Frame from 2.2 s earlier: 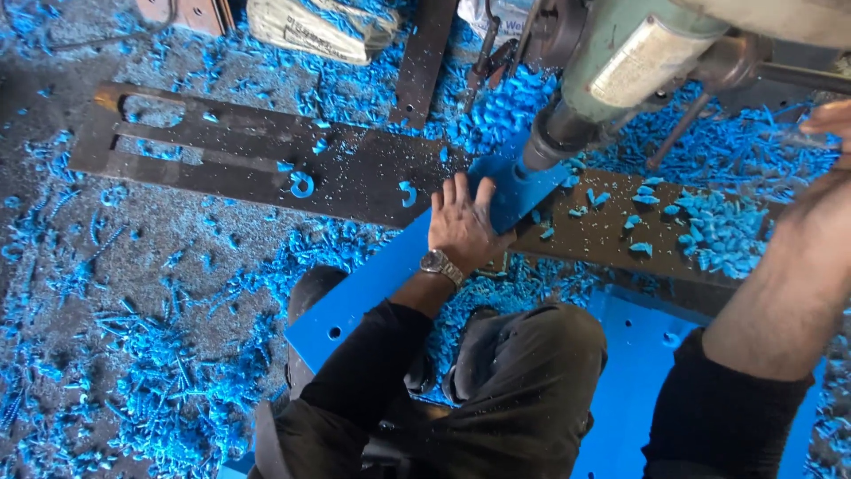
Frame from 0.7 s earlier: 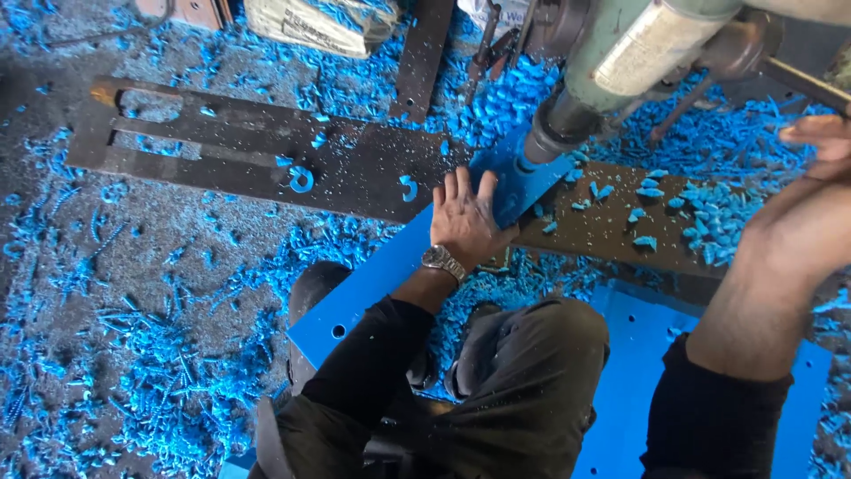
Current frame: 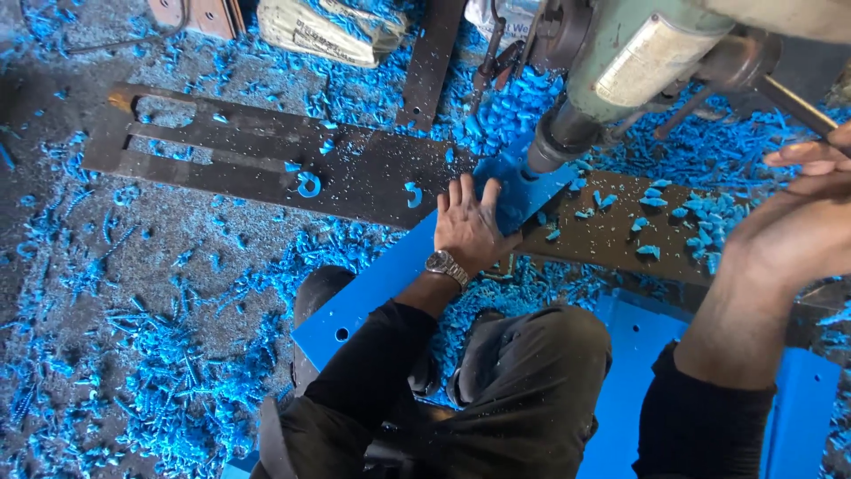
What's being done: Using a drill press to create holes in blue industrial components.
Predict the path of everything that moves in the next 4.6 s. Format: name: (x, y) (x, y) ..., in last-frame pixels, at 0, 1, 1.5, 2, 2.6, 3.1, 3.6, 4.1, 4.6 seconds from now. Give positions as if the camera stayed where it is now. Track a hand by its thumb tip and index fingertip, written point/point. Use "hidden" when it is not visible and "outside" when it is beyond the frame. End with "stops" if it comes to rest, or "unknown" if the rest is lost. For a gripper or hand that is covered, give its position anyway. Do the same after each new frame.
blue plastic plate with two holes: (431, 255) (423, 249) (426, 250) (426, 248) (414, 318) (425, 369) (426, 373) (422, 367) (422, 363)
spoked metal drill press feed handle: (758, 80) (752, 81) (742, 69) (738, 84) (654, 154) stops
left hand: (517, 239)/(493, 181) (513, 235)/(493, 172) (514, 238)/(493, 178) (510, 239)/(490, 178) (501, 316)/(492, 252) (506, 365)/(527, 319) (514, 356)/(529, 326) (507, 375)/(512, 319) (505, 374)/(509, 319)
right hand: outside/(822, 163) (834, 202)/(791, 190) outside/(809, 102) outside (583, 279)/(584, 277) (552, 305)/(564, 312) (548, 316)/(562, 313) (541, 329)/(557, 315) (611, 326)/(617, 328)

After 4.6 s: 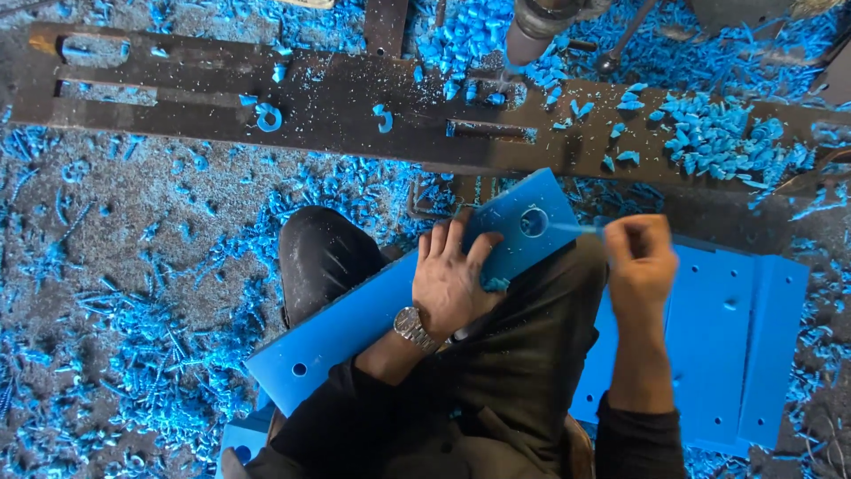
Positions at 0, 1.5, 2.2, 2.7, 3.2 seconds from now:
blue plastic plate with two holes: (412, 293) (171, 222) (328, 257) (356, 240) (368, 235)
left hand: (497, 295)/(497, 237) outside (402, 294)/(387, 196) (448, 239)/(440, 145) (456, 230)/(447, 141)
right hand: (599, 232)/(605, 234) (404, 340)/(396, 300) (435, 229)/(437, 215) (768, 36)/(763, 29) unknown

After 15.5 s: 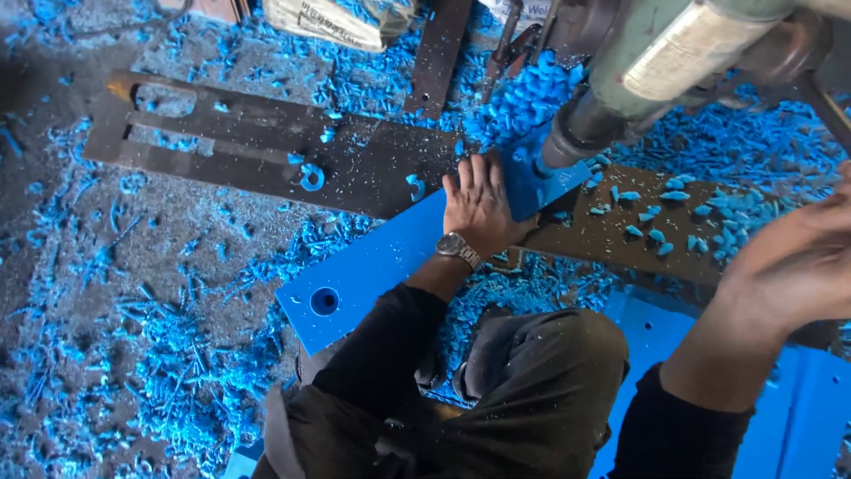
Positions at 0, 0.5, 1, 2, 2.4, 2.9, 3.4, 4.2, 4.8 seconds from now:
blue plastic plate with two holes: (431, 239) (432, 238) (424, 239) (364, 385) outside outside outside hidden hidden
spoked metal drill press feed handle: (800, 69) hidden hidden (762, 160) stops
left hand: (538, 222)/(489, 152) (541, 223)/(493, 153) (537, 227)/(488, 155) (490, 360)/(461, 272) (340, 399)/(301, 327) outside/(188, 458) outside/(238, 469) outside outside

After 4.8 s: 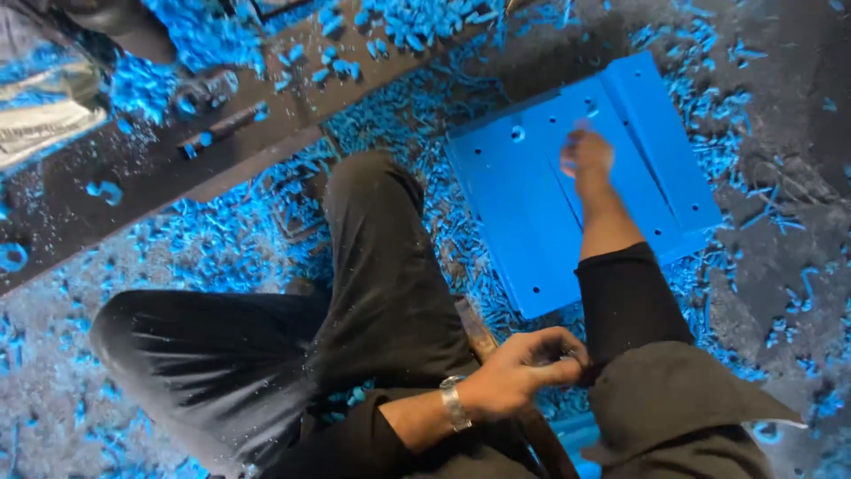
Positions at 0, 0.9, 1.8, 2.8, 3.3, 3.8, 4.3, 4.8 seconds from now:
blue plastic plate with two holes: (507, 220) (507, 220) (497, 213) (109, 411) (113, 321) (132, 269) (144, 256) (133, 238)
left hand: (582, 366)/(586, 362) (607, 381)/(603, 376) (446, 294)/(449, 287) (227, 404)/(171, 310) (206, 302)/(153, 225) (216, 255)/(160, 183) (220, 232)/(164, 168) (198, 204)/(120, 156)
right hand: (612, 118)/(589, 128) (492, 262)/(521, 226) (500, 289)/(532, 253) (258, 305)/(216, 266) unknown

